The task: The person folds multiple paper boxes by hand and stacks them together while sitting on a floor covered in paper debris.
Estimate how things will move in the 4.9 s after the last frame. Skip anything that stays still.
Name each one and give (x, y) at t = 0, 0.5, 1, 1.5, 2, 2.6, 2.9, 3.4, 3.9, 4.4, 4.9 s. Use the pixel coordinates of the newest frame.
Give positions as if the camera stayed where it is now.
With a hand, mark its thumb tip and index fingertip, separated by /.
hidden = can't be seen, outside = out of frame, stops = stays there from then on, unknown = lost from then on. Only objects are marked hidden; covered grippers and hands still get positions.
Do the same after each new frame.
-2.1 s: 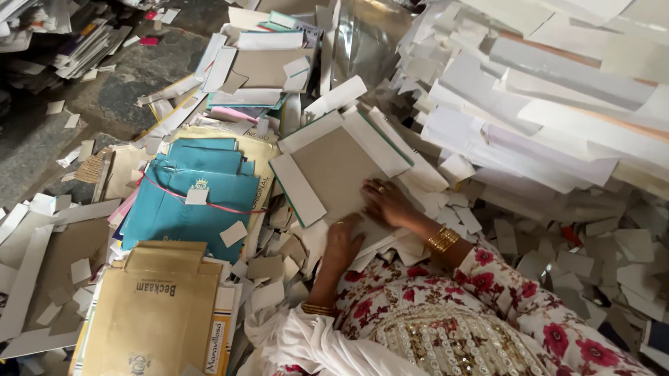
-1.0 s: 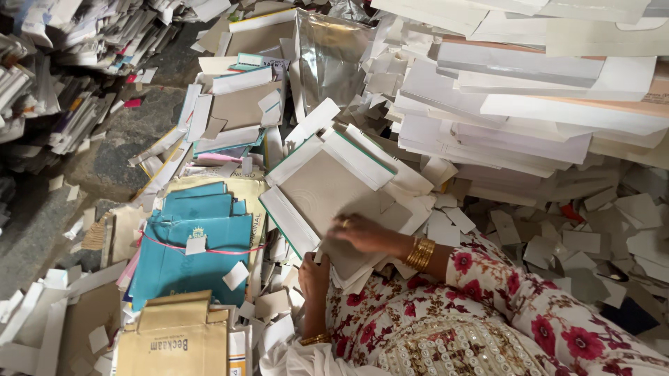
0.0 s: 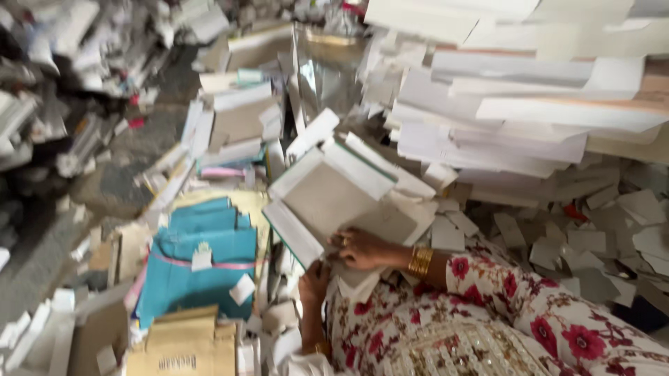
green Beckaam cardboard box with grey inside: (332, 205) (336, 213) (336, 209) (334, 211) (337, 202) (338, 211) (340, 221) (334, 219) (334, 216) stops
small grey cardboard scrap: hidden hidden hidden (328, 266) (265, 275) hidden hidden hidden hidden hidden hidden
left hand: (327, 263)/(322, 262) (331, 264)/(324, 266) (330, 260)/(326, 263) (334, 268)/(333, 271) (267, 278)/(254, 274) (381, 271)/(348, 245) (378, 277)/(356, 257) (382, 258)/(361, 239) (385, 249)/(367, 229) (389, 252)/(367, 229) (402, 254)/(378, 221)
right hand: (344, 265)/(343, 259) (347, 266)/(329, 257) (345, 261)/(345, 257) (345, 258)/(331, 253) (340, 250)/(329, 247) (356, 221)/(351, 216) (392, 212)/(400, 199) (382, 237)/(382, 219) (383, 230)/(376, 215) (391, 219)/(385, 210) (393, 230)/(386, 218)

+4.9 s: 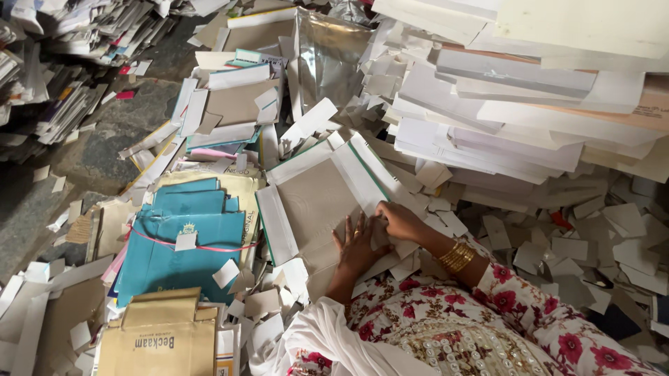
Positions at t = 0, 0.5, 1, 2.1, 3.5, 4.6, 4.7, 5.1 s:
green Beckaam cardboard box with grey inside: (323, 209) (316, 211) (323, 210) (331, 208) (334, 218) (335, 213) (331, 212) (328, 216)
left hand: (394, 250)/(372, 216) (384, 253)/(360, 223) (393, 255)/(367, 219) (388, 254)/(367, 217) (380, 242)/(375, 240) (388, 251)/(378, 246) (385, 249)/(373, 245) (373, 250)/(366, 241)
right hand: (385, 225)/(379, 213) (379, 225)/(377, 223) (380, 231)/(373, 223) (384, 241)/(381, 242) (378, 238)/(382, 235) (387, 226)/(386, 224) (389, 216)/(390, 218) (379, 235)/(377, 222)

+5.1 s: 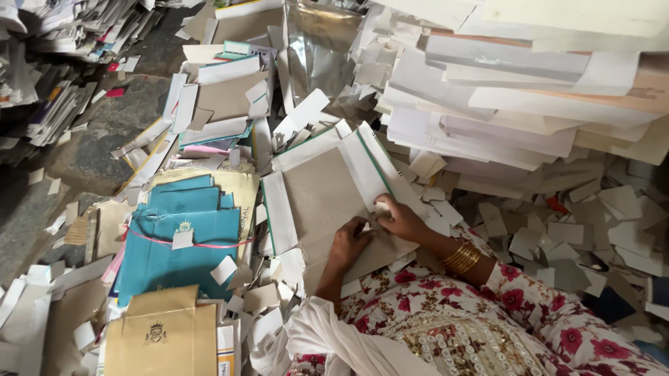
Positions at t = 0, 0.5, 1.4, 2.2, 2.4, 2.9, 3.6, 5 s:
green Beckaam cardboard box with grey inside: (327, 201) (345, 199) (324, 185) (316, 191) (317, 189) (321, 141) (298, 153) (339, 176)
small white cardboard scrap: (382, 210) (410, 185) hidden hidden hidden hidden hidden hidden
left hand: (374, 234)/(366, 224) (375, 220)/(361, 207) (328, 214)/(300, 195) (265, 201)/(261, 211) (247, 196)/(250, 192) (218, 152)/(224, 147) (166, 147)/(152, 125) (405, 257)/(403, 232)
right hand: (379, 218)/(378, 206) (418, 193)/(403, 164) (446, 157)/(445, 132) (369, 209)/(364, 193) (379, 182)/(377, 165) (397, 115)/(423, 47) (414, 113)/(417, 110) (394, 193)/(388, 187)

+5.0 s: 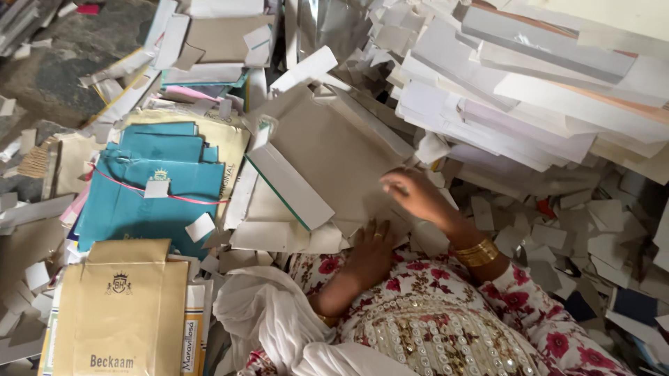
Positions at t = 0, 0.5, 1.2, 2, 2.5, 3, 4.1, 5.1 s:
white rectangular cardboard tab: hidden hidden (352, 205) (358, 206) (369, 207) hidden hidden hidden
small pale cardboard tab: hidden hidden (409, 198) (397, 202) (392, 204) hidden hidden hidden
left hand: (391, 253)/(393, 228) (366, 222)/(365, 211) (351, 206)/(342, 198) (356, 208)/(348, 198) (345, 200)/(353, 199) (360, 221)/(366, 210) (349, 230)/(349, 220) (334, 226)/(326, 227)
right hand: (389, 187)/(384, 180) (390, 213)/(377, 203) (406, 203)/(411, 184) (398, 194)/(399, 193) (389, 192)/(390, 189) (414, 169)/(417, 155) (353, 215)/(346, 187) (340, 220)/(324, 212)

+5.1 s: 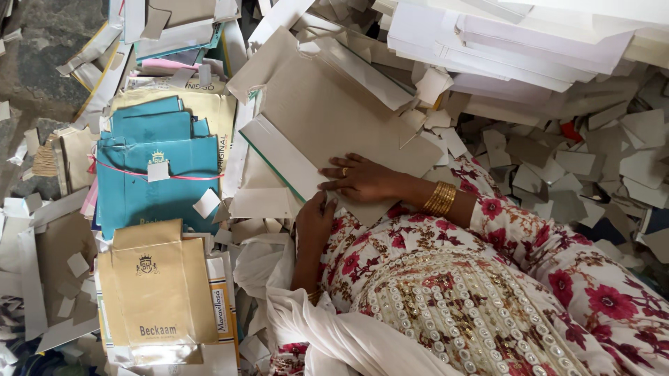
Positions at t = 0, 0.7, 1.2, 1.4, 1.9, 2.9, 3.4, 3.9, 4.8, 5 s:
green Beckaam cardboard box with grey inside: (329, 123) (329, 112) (324, 114) (318, 122) (312, 135) (311, 131) (305, 134) (302, 129) (311, 139) (292, 124)
small grey cardboard flap: hidden hidden hidden hidden hidden (404, 139) (436, 164) (579, 112) hidden hidden
left hand: (334, 199)/(326, 201) (310, 224)/(310, 214) (381, 166)/(357, 134) (391, 187)/(367, 150) (407, 162)/(385, 124) (417, 174)/(388, 124) (421, 189)/(411, 140) (379, 176)/(368, 135) (292, 184)/(287, 181) (296, 184)/(289, 176)
right hand: (339, 192)/(322, 186) (338, 180)/(323, 177) (368, 145)/(374, 130) (396, 144)/(409, 120) (402, 136)/(399, 128) (412, 152)/(413, 151) (473, 141)/(471, 147) (573, 122)/(582, 107) (370, 217)/(352, 187) (343, 207)/(323, 176)

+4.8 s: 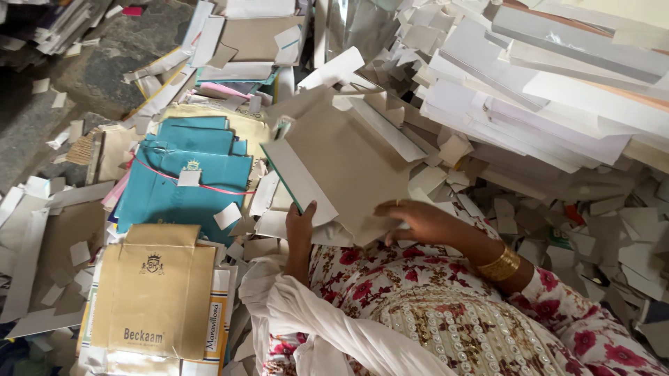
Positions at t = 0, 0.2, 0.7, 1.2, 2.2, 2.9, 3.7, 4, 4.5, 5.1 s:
green Beckaam cardboard box with grey inside: (343, 165) (331, 148) (352, 146) (333, 156) (342, 147) (351, 170) (338, 156) (339, 179) (350, 196) (353, 209)
left hand: (315, 202)/(309, 200) (320, 202)/(312, 195) (361, 236)/(344, 192) (337, 215)/(309, 199) (239, 204)/(206, 187) (359, 237)/(343, 203) (366, 248)/(361, 208) (320, 231)/(330, 215) (342, 265)/(346, 261) (347, 277)/(350, 269)
right hand: (384, 241)/(373, 211) (364, 226)/(350, 196) (358, 209)/(347, 180) (364, 217)/(364, 208) (449, 134)/(442, 112) (424, 160)/(437, 140) (426, 170)/(422, 168) (435, 185)/(426, 175) (353, 121)/(367, 64) (345, 161)/(344, 140)

